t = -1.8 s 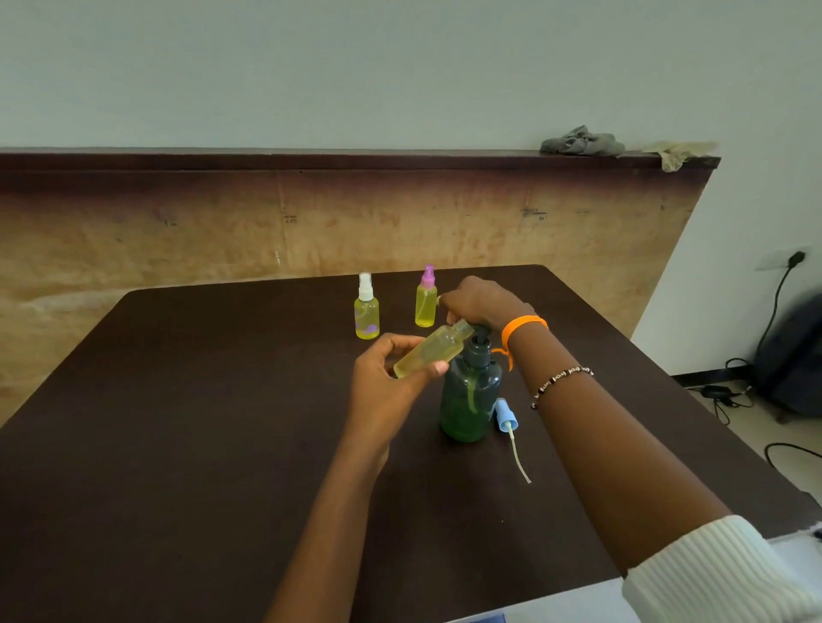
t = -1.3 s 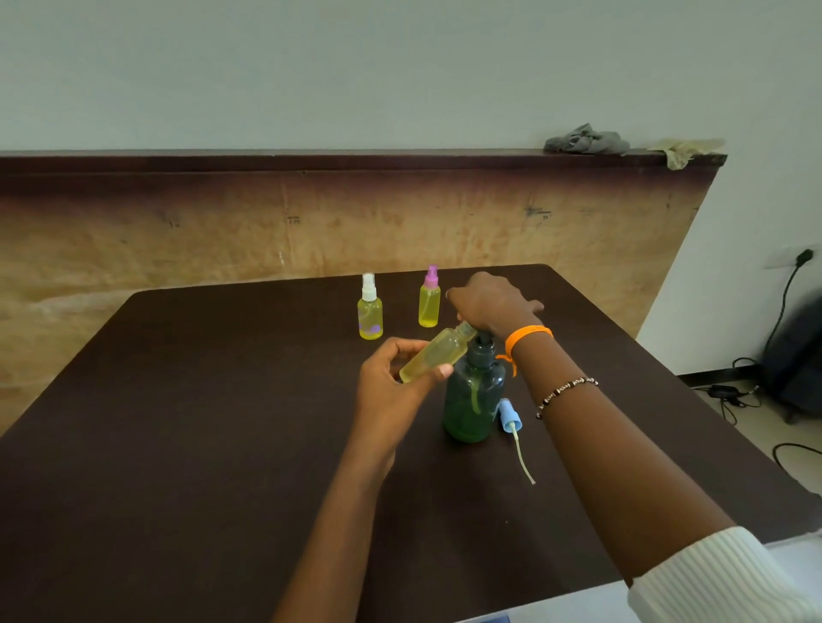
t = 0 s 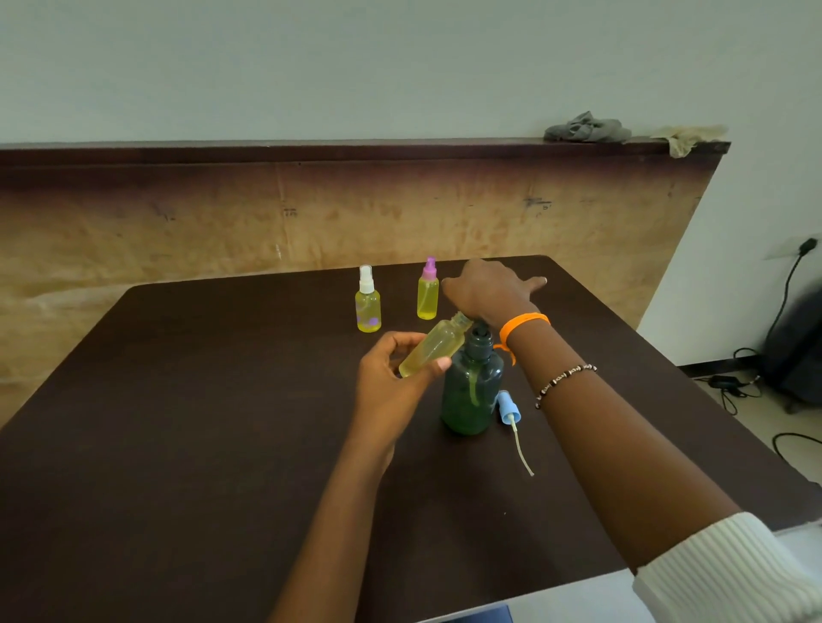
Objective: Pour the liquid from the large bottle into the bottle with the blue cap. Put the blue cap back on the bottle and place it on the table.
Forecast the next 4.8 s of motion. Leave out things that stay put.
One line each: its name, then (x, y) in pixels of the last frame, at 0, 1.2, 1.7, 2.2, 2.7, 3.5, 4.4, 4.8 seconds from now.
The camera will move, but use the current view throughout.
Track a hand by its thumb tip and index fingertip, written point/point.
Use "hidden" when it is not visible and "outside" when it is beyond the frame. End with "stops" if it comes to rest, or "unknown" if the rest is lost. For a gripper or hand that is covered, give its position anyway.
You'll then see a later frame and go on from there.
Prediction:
small clear bottle for the blue cap: (433, 347) (435, 349) (437, 350) (439, 358) (422, 385) (431, 408) stops
blue spray cap with tube: (509, 410) (509, 410) (509, 410) (509, 410) (509, 410) (511, 367) (447, 375) (441, 367)
left hand: (447, 358)/(433, 339) (449, 358)/(440, 334) (452, 360)/(444, 335) (449, 367)/(444, 345) (429, 394)/(430, 378) (440, 421)/(432, 394) (439, 422)/(437, 389) (436, 413)/(430, 377)
right hand: (452, 266)/(470, 293) (456, 265)/(469, 294) (459, 269)/(472, 293) (463, 260)/(448, 295) (513, 360)/(513, 367) (503, 363)/(514, 344) (442, 385)/(446, 358) (438, 383)/(436, 354)

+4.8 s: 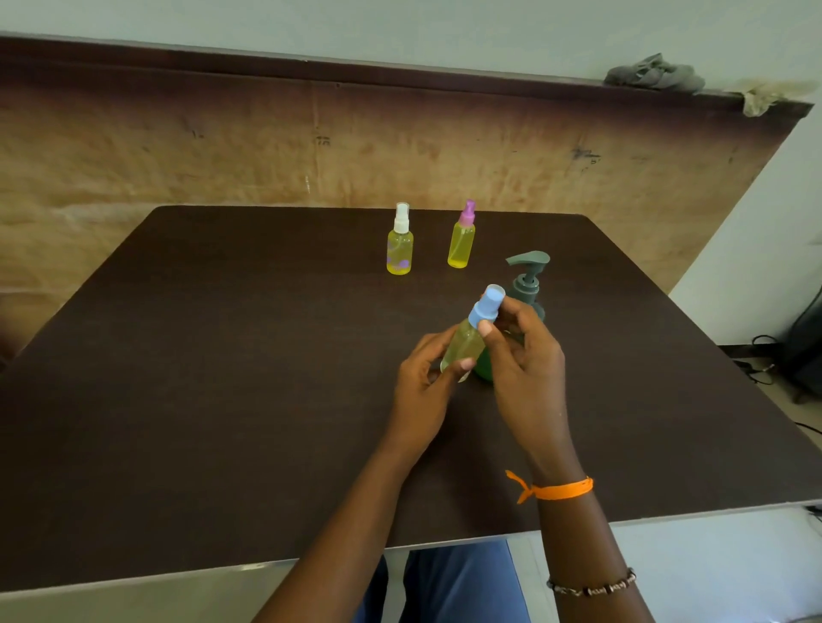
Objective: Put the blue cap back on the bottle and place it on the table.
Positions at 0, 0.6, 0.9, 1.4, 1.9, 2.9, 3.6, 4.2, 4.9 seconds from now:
small clear bottle for the blue cap: (464, 348) (461, 351) (462, 346) (461, 349) (465, 347) (474, 353) (473, 353) (478, 368) (440, 347)
blue spray cap with tube: (487, 307) (485, 309) (482, 305) (488, 308) (491, 307) (502, 316) (500, 316) (504, 310) (448, 295)
left hand: (473, 354)/(470, 318) (471, 354)/(473, 329) (471, 354)/(467, 322) (472, 358)/(472, 329) (473, 357)/(470, 321) (485, 362)/(484, 325) (486, 360)/(484, 324) (481, 350)/(510, 358) (446, 341)/(444, 323)
right hand: (481, 324)/(481, 295) (452, 328)/(502, 273) (475, 333)/(503, 271) (457, 331)/(510, 271) (483, 328)/(500, 278) (500, 329)/(504, 292) (489, 330)/(488, 288) (495, 313)/(478, 293) (447, 327)/(447, 289)

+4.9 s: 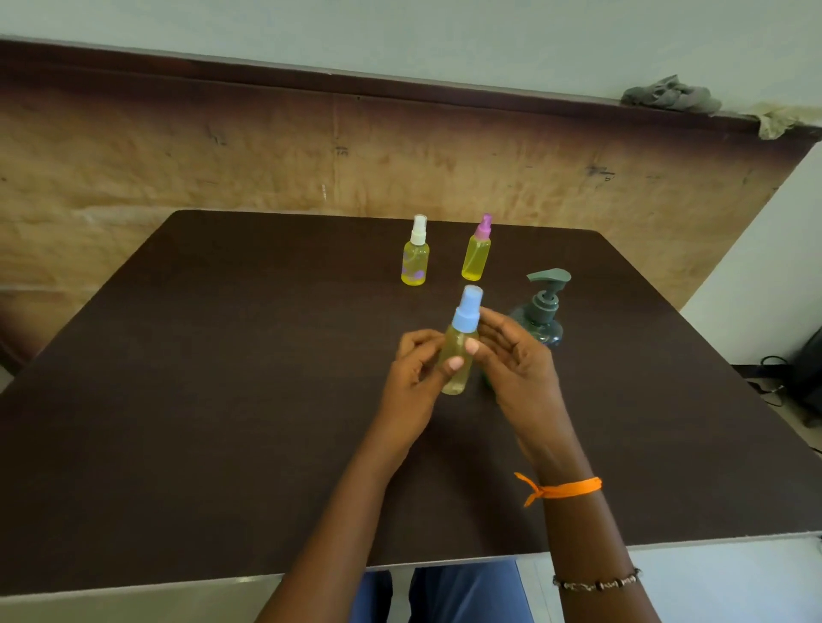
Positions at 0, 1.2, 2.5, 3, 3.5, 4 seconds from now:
small clear bottle for the blue cap: (456, 361) (347, 258) stops
blue spray cap with tube: (467, 310) (344, 226) stops
small spray bottle with pink cap: (477, 253) (477, 253) (472, 245) (444, 253) stops
left hand: (463, 356)/(461, 337) (326, 262)/(341, 257) (345, 265)/(360, 260) (350, 266)/(361, 261) (425, 336)/(438, 329) (496, 350)/(499, 313)
right hand: (466, 342)/(467, 304) (351, 272)/(365, 250) (458, 262)/(482, 246) (435, 277)/(470, 255) (479, 377)/(497, 354) (497, 352)/(541, 312)

